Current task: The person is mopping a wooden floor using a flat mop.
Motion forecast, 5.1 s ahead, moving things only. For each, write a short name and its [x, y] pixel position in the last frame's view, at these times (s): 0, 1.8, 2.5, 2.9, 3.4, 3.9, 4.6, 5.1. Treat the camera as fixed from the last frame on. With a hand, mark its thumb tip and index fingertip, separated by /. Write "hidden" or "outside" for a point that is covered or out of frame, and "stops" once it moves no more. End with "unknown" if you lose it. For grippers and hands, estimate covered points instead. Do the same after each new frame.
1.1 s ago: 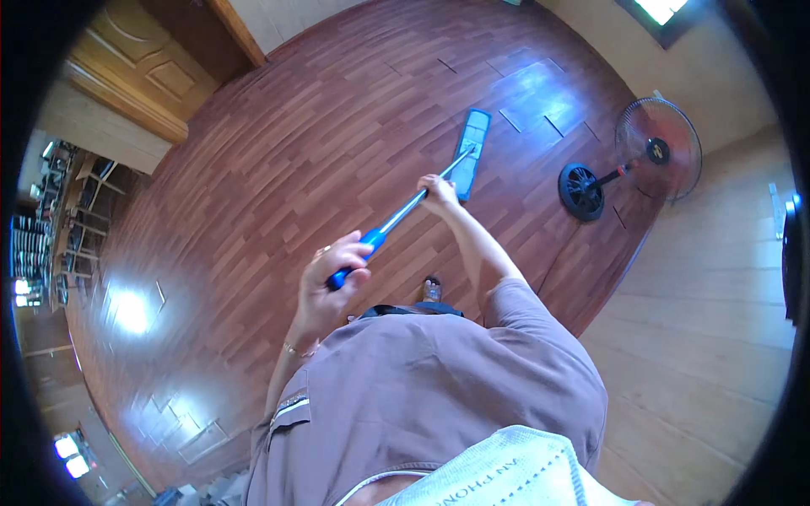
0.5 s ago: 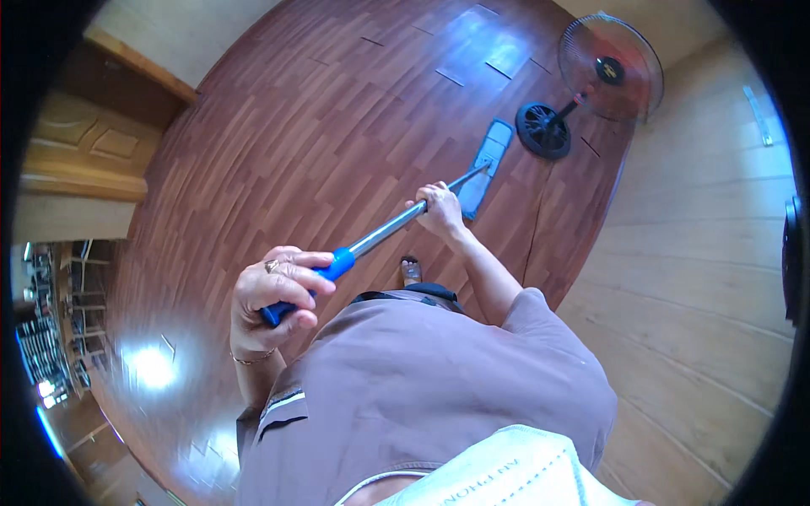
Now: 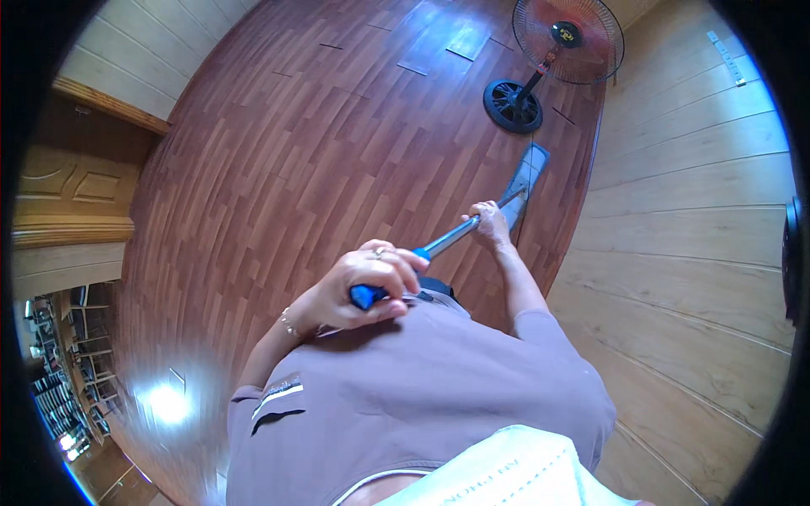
blue flat mop with metal pole: [463, 229] [333, 245] [301, 330] [340, 240] [403, 160] [394, 130] [290, 133] [306, 260]
left hand: [407, 316]/[395, 307] [404, 388]/[367, 382] [398, 481]/[345, 474] [376, 418]/[341, 394] [377, 234]/[369, 229] [387, 177]/[383, 171] [391, 98]/[374, 116] [494, 98]/[453, 99]
right hand: [462, 218]/[473, 220] [345, 238]/[341, 230] [319, 318]/[314, 312] [348, 235]/[348, 228] [404, 166]/[408, 149] [392, 129]/[398, 122] [326, 141]/[326, 137] [371, 138]/[359, 139]

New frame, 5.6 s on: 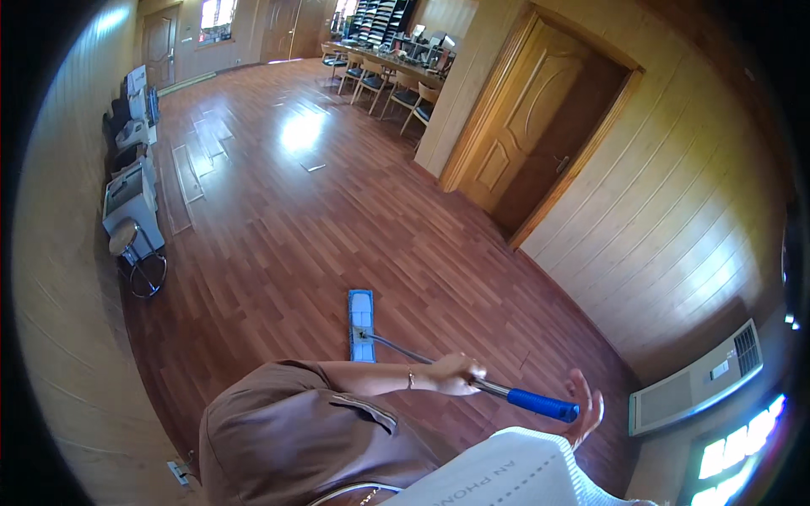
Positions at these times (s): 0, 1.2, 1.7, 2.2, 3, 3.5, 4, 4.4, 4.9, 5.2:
blue flat mop with metal pole: [424, 361] [304, 394] [266, 396] [370, 413] [404, 384] [333, 361] [254, 385] [243, 396] [347, 382] [396, 367]
left hand: [478, 387]/[472, 382] [306, 391]/[301, 390] [272, 396]/[267, 394] [370, 413]/[365, 408] [434, 417]/[428, 411] [344, 360]/[334, 358] [258, 381]/[255, 378] [252, 388]/[239, 387] [344, 383]/[337, 380] [431, 402]/[422, 393]
right hand: [563, 432]/[582, 388] [401, 438]/[388, 422] [347, 416]/[343, 421] [500, 489]/[487, 478] outside/[518, 499] [398, 448]/[400, 433] [315, 427]/[316, 422] [304, 430]/[304, 427] [444, 429]/[443, 421] [535, 468]/[533, 447]

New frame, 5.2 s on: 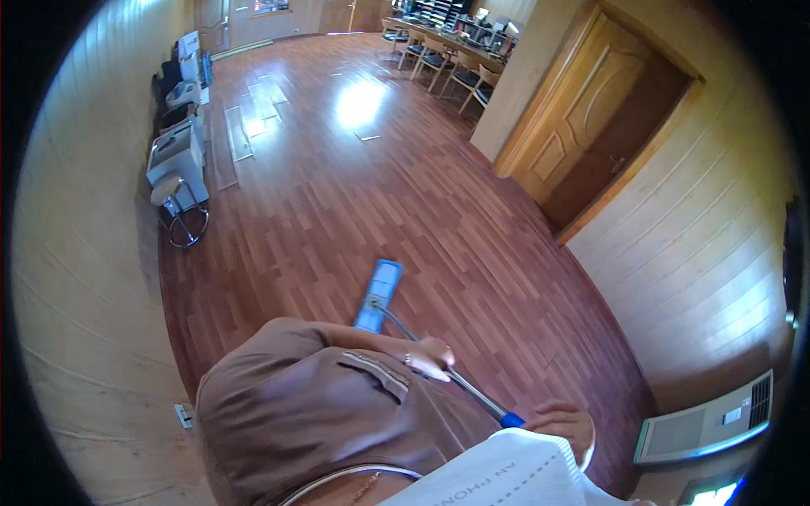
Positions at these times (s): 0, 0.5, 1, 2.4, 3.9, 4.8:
blue flat mop with metal pole: [415, 338] [489, 385] [469, 329] [265, 314] [237, 191] [250, 183]
left hand: [444, 381]/[438, 370] [495, 445]/[500, 438] [476, 378]/[476, 373] [265, 312]/[264, 314] [247, 223]/[235, 212] [248, 207]/[244, 202]
right hand: [526, 471]/[530, 449] [532, 504]/[545, 484] [506, 445]/[520, 431] [322, 339]/[325, 335] [238, 245]/[234, 232] [253, 221]/[252, 221]

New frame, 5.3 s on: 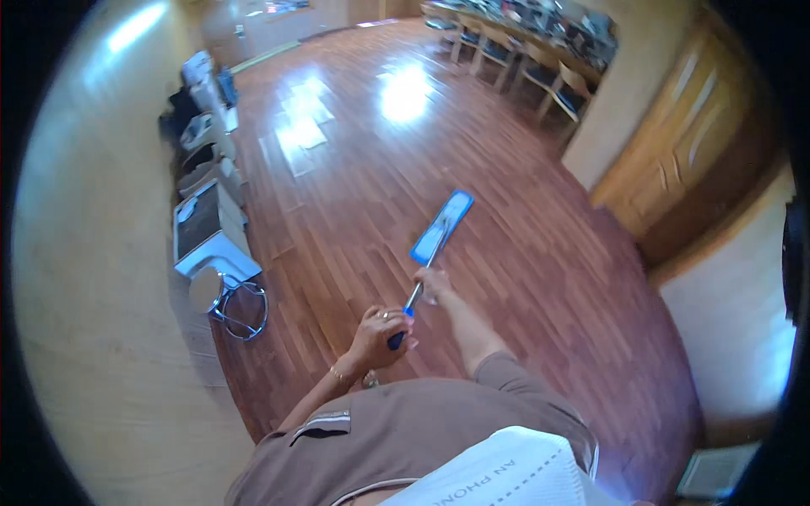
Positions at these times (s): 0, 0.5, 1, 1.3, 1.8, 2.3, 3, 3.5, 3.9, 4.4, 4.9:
blue flat mop with metal pole: [429, 266] [554, 314] [561, 391] [529, 395] [456, 369] [343, 389] [310, 448] [467, 438] [541, 484] outside outside
left hand: [415, 341]/[409, 330] [489, 363]/[493, 355] [541, 386]/[544, 388] [515, 379]/[515, 385] [412, 452]/[404, 446] outside outside outside outside [591, 505]/outside outside/[594, 505]
right hand: [419, 283]/[416, 281] [511, 321]/[518, 321] [546, 383]/[554, 383] [517, 386]/[522, 392] [445, 346]/[458, 348] [345, 369]/[341, 365] [314, 422]/[315, 422] [449, 403]/[449, 402] [517, 449]/[520, 457] [506, 492]/[497, 499] [522, 491]/[511, 500]

